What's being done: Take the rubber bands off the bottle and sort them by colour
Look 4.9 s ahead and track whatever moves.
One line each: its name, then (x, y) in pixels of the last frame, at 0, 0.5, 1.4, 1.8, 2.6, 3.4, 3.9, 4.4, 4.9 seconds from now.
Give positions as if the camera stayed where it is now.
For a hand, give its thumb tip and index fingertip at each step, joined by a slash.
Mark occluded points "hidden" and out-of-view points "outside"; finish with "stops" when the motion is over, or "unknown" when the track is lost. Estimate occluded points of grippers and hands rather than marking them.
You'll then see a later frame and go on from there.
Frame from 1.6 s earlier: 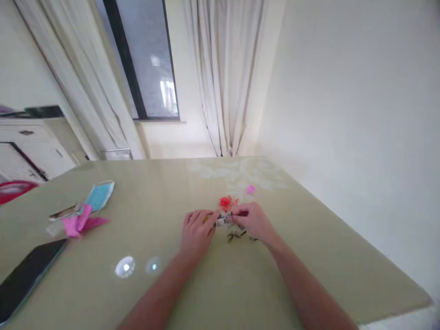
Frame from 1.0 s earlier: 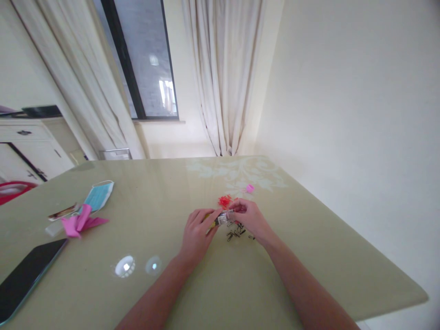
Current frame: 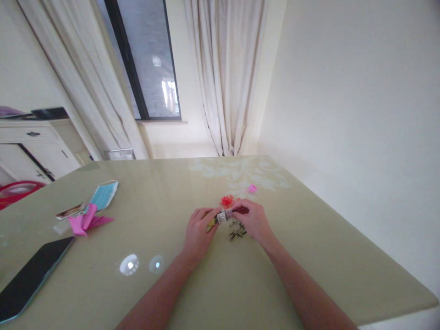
small minion-print bottle: (219, 218) (215, 218) (206, 211) (197, 207) (213, 218) (216, 217) (211, 214) (212, 214) (217, 219)
left hand: (216, 221)/(221, 208) (214, 220)/(218, 208) (214, 212)/(208, 204) (206, 206)/(201, 201) (213, 220)/(215, 209) (213, 221)/(216, 209) (217, 216)/(213, 205) (217, 216)/(213, 204) (219, 222)/(219, 209)
right hand: (228, 212)/(231, 213) (229, 211)/(226, 211) (231, 212)/(229, 216) (233, 236)/(228, 220) (230, 207)/(230, 209) (227, 212)/(226, 206) (234, 213)/(234, 208) (249, 229)/(246, 231) (234, 204)/(234, 207)

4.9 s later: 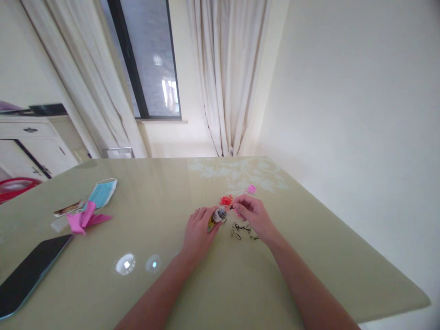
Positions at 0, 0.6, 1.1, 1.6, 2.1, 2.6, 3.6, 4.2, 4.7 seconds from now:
small minion-print bottle: (216, 218) (205, 211) (204, 211) (205, 212) (206, 213) (207, 213) (217, 219) stops
bunch of black rubber bands: (241, 230) (241, 230) (234, 228) (241, 229) (237, 231) (231, 235) (228, 213) stops
left hand: (218, 221)/(218, 209) (212, 212)/(208, 203) (211, 212)/(206, 203) (212, 213)/(207, 204) (212, 213)/(208, 204) (212, 214)/(208, 204) (215, 223)/(218, 210) stops
right hand: (233, 203)/(234, 207) (227, 213)/(224, 210) (229, 214)/(225, 218) (233, 219)/(232, 221) (236, 238)/(231, 227) (222, 254)/(230, 238) (228, 207)/(228, 206) (230, 210)/(221, 210) (226, 210)/(226, 212)

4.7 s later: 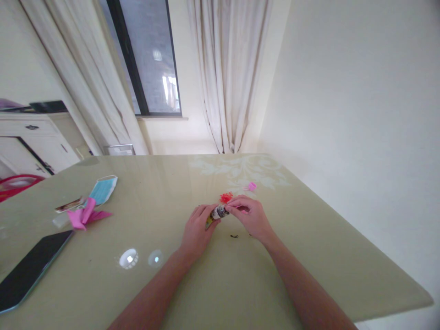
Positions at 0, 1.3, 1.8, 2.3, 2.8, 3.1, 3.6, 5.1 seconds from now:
right hand: (226, 207)/(226, 210) (223, 206)/(221, 209) (224, 207)/(222, 208) (259, 218)/(262, 219) (248, 217)/(244, 218) (252, 220)/(250, 222) (253, 223)/(245, 224) (252, 233)/(250, 227)

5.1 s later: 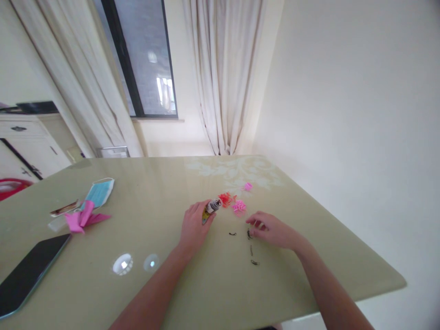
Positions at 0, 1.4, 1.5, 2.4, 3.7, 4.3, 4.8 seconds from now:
small clump of black rubber bands: (249, 234) (222, 203) (220, 200) (219, 213) hidden hidden hidden
black rubber band: (232, 234) (232, 234) (232, 234) (232, 234) (232, 234) (227, 210) hidden
right hand: (250, 230)/(247, 225) (223, 203)/(221, 202) (218, 202)/(219, 200) (221, 213)/(224, 211) (223, 208)/(225, 203) (228, 213)/(229, 215) (229, 203)/(228, 204)

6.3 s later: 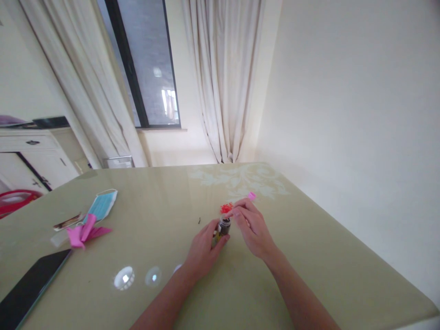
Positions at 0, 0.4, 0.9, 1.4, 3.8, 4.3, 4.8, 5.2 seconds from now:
small minion-print bottle: (221, 231) (222, 232) (199, 216) (199, 214) (219, 230) (217, 231) (216, 228) (207, 229)
left hand: (226, 235)/(225, 224) (226, 236)/(225, 226) (204, 215)/(199, 209) (205, 213)/(200, 206) unknown
right hand: (236, 211)/(225, 218) (232, 214)/(223, 223) (217, 213)/(212, 212) (215, 205)/(215, 208) (219, 218)/(218, 220) (215, 220)/(217, 211) (210, 228)/(213, 211) (214, 238)/(211, 223)

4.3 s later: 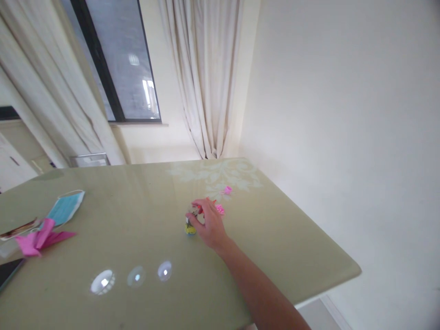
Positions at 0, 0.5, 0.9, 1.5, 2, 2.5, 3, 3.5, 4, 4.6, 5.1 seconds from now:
small minion-print bottle: (191, 225) (190, 222) (181, 224) (196, 229) (208, 221) (237, 195) (221, 212) (216, 219) stops
bunch of pink rubber bands: (219, 210) (219, 210) (219, 210) (219, 210) (220, 211) (220, 212) (207, 218) (193, 210) (200, 215) stops
right hand: (189, 215)/(191, 206) (183, 223)/(188, 206) (188, 232)/(185, 218) (219, 213)/(218, 204) (207, 229)/(205, 216) (232, 192)/(233, 190) (215, 208)/(217, 209) (206, 222)/(207, 211) stops

